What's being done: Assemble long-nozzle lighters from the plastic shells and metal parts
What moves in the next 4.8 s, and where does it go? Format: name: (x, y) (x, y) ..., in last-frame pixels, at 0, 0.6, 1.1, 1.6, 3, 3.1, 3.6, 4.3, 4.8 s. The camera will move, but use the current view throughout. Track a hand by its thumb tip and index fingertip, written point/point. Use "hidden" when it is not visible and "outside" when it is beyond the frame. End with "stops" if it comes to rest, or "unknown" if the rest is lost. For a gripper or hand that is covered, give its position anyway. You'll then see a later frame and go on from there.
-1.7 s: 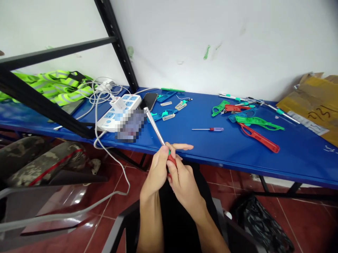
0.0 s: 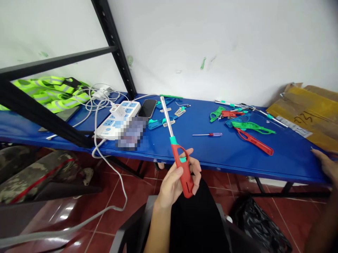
red long-nozzle lighter: (176, 151) (152, 138) (164, 121) (161, 118) (159, 123) (160, 122) (167, 117) stops
small purple-handled screwdriver: (209, 134) (209, 134) (209, 134) (209, 134) (209, 134) (209, 134) (200, 136) (191, 147) (191, 147)
left hand: (182, 165)/(192, 151) (156, 139)/(165, 132) (163, 120)/(172, 128) (160, 117)/(167, 134) (159, 123)/(162, 127) (160, 122)/(163, 127) (162, 119)/(170, 127) (166, 120)/(172, 124) (167, 121)/(171, 128)

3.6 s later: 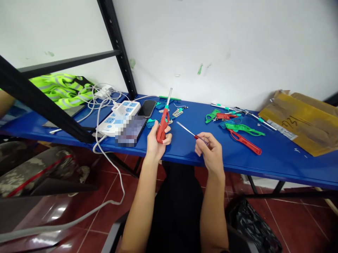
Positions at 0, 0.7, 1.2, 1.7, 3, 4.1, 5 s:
small purple-handled screwdriver: (194, 136) (186, 145) (186, 145) (185, 145) (183, 143) (183, 144) (183, 146)
left hand: (160, 119)/(167, 126) (164, 120)/(169, 124) (165, 120)/(168, 127) (166, 121)/(168, 127) stops
right hand: (196, 138)/(196, 137) (187, 143)/(186, 145) (187, 144)/(187, 145) (186, 146)/(188, 144) (188, 144)/(188, 143) (186, 142)/(189, 149) (181, 148)/(180, 147)

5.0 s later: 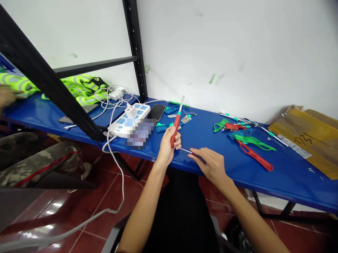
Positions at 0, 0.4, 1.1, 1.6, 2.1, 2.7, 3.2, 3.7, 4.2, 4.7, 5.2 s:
red long-nozzle lighter: (177, 122) (179, 120) (181, 121) (182, 122) (183, 124) (195, 154) (204, 162) (186, 154) (175, 145) (198, 152) (202, 154)
small purple-handled screwdriver: (192, 153) (191, 158) (189, 157) (188, 156) (187, 165) (191, 214) (196, 223) (194, 196) (203, 169) (212, 140) (212, 140)
left hand: (180, 126)/(177, 131) (178, 126)/(179, 134) (180, 127)/(181, 132) (179, 128)/(184, 129) (175, 134)/(182, 130) (183, 179)/(187, 159) (191, 187)/(195, 169) (179, 182)/(177, 158) (174, 159)/(177, 157) (187, 163)/(192, 154) (192, 167)/(196, 156)
right hand: (190, 155)/(189, 154) (186, 158)/(192, 163) (186, 160)/(189, 164) (189, 159)/(187, 161) (181, 164)/(184, 169) (189, 208)/(187, 219) (209, 229)/(192, 225) (197, 194)/(193, 193) (207, 136)/(206, 130) (192, 156)/(187, 151) (196, 156)/(193, 148)

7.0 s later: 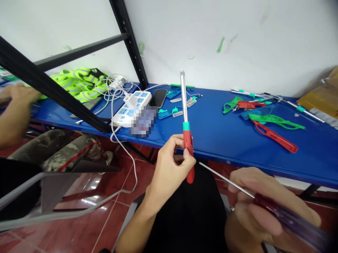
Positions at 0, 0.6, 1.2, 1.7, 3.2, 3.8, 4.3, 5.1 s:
red long-nozzle lighter: (187, 137) (192, 134) (194, 131) (198, 135) (216, 143) (183, 136) (233, 155) (279, 122)
small purple-handled screwdriver: (258, 199) (232, 198) (199, 190) hidden (226, 131) (229, 129) stops
left hand: (189, 152)/(189, 149) (191, 153)/(194, 148) (192, 156)/(194, 144) (194, 155)/(198, 149) (204, 156)/(213, 146) (180, 131)/(195, 142) (236, 165)/(243, 158) (212, 192)/(220, 195)
right hand: (230, 202)/(230, 176) (206, 185)/(202, 184) (185, 184)/(190, 192) unknown

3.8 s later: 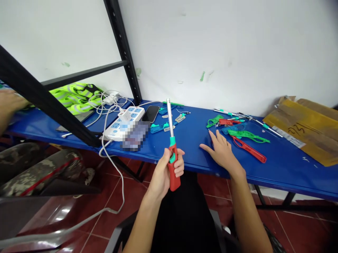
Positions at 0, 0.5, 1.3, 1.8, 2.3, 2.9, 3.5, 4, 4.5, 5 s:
red long-nozzle lighter: (173, 149) (215, 165) (247, 137) (313, 122) hidden hidden hidden hidden hidden hidden
blue plastic lighter shell: (166, 110) (166, 110) (166, 110) (166, 110) (166, 110) hidden hidden (195, 108) (187, 142) (191, 142)
left hand: (170, 145)/(183, 155) (217, 174)/(223, 167) (201, 206)/(209, 209) (202, 208)/(209, 211) (212, 208)/(215, 209) (182, 101)/(185, 101) (176, 113)/(176, 112) (190, 95)/(190, 95) (165, 99)/(165, 94) (166, 110)/(164, 112)
right hand: (202, 143)/(207, 134) (232, 192)/(229, 194) (243, 141)/(246, 150) (305, 128)/(312, 133) unknown

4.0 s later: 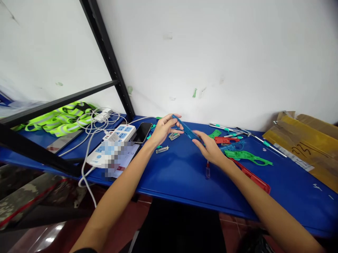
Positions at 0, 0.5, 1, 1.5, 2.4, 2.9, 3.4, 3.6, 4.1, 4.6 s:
small purple-handled screwdriver: (208, 166) (208, 166) (208, 166) (208, 166) (210, 149) stops
blue plastic lighter shell: (185, 129) (177, 167) (182, 167) stops
metal nozzle tube with green collar: hidden hidden hidden (238, 139) (238, 139) (238, 139) (233, 137) (230, 139) (237, 132) (203, 136)
left hand: (179, 117)/(179, 114) (156, 116)/(155, 111) (158, 127)/(157, 127) (173, 132)/(172, 129) (166, 121)/(163, 125) (174, 128)/(175, 129) (192, 138)/(196, 138) (190, 137)/(194, 137) (194, 138)/(197, 131) (193, 135)/(197, 129)
right hand: (192, 140)/(190, 132) (188, 161)/(187, 159) (194, 163)/(197, 157) (210, 146)/(217, 151) (208, 138)/(205, 137) (239, 131)/(236, 131) (236, 138)/(228, 134) (234, 134)/(231, 133) (226, 122)/(225, 118) (204, 132)/(198, 127)

